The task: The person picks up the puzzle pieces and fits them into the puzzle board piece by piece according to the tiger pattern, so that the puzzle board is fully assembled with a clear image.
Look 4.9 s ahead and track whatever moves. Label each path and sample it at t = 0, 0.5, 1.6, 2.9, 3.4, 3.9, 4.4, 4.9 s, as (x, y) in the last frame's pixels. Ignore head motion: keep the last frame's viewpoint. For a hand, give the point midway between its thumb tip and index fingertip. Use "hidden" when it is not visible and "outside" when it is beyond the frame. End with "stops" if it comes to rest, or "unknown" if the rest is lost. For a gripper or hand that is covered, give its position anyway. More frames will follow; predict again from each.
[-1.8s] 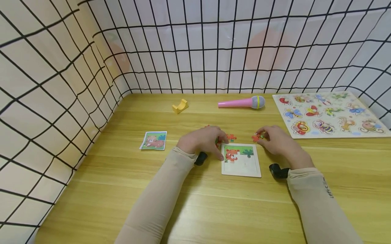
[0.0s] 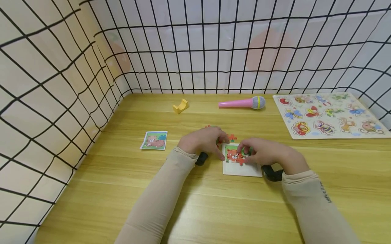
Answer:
left hand: (229, 151) (229, 151) (218, 142) (211, 140) (210, 136) (219, 141) (221, 144) (231, 137)
right hand: (243, 157) (242, 157) (243, 158) (255, 156) stops

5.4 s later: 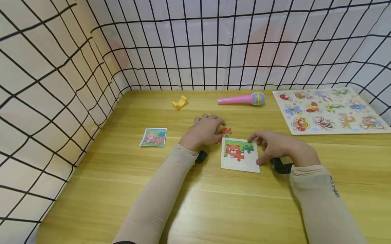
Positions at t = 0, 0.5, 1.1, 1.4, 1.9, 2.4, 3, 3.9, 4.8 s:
orange and dark green puzzle piece: (226, 131) (225, 131) (223, 131) (219, 134) (224, 133) (244, 155) (248, 157) stops
left hand: (227, 132) (228, 132) (228, 133) (222, 133) (225, 134) (243, 155) (248, 156) (250, 156) (252, 157)

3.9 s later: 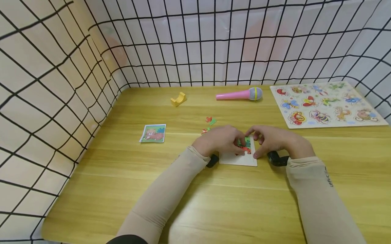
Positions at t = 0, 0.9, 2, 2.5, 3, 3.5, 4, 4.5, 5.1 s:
mostly green corner puzzle piece: hidden hidden (210, 132) (209, 131) (208, 129) (213, 124) (221, 136) (223, 143) (228, 158)
left hand: (247, 150) (250, 151) (210, 129) (210, 133) (211, 129) (218, 128) (225, 138) (225, 144) (228, 156)

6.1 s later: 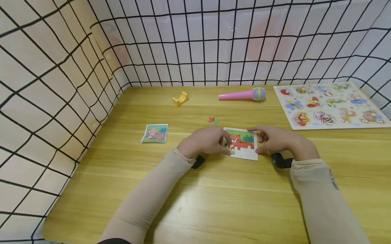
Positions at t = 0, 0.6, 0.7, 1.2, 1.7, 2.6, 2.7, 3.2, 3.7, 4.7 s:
green and orange edge puzzle piece: (216, 137) (216, 137) (216, 137) (216, 137) (215, 136) (225, 138) (227, 142) (237, 149) stops
left hand: (233, 150) (231, 145) (228, 139) (218, 138) (218, 137) (230, 141) (231, 142) (237, 149) (241, 150) (243, 151)

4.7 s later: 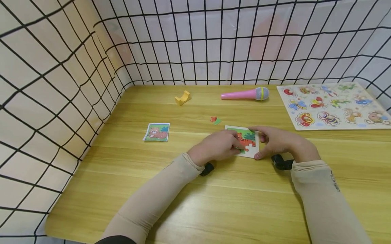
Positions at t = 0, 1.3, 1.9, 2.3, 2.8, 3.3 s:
orange and green corner puzzle piece: (216, 120) (214, 127) (214, 127) (225, 130) (243, 151) (244, 150)
left hand: (245, 151) (218, 128) (217, 128) (228, 132) (247, 151) (247, 150)

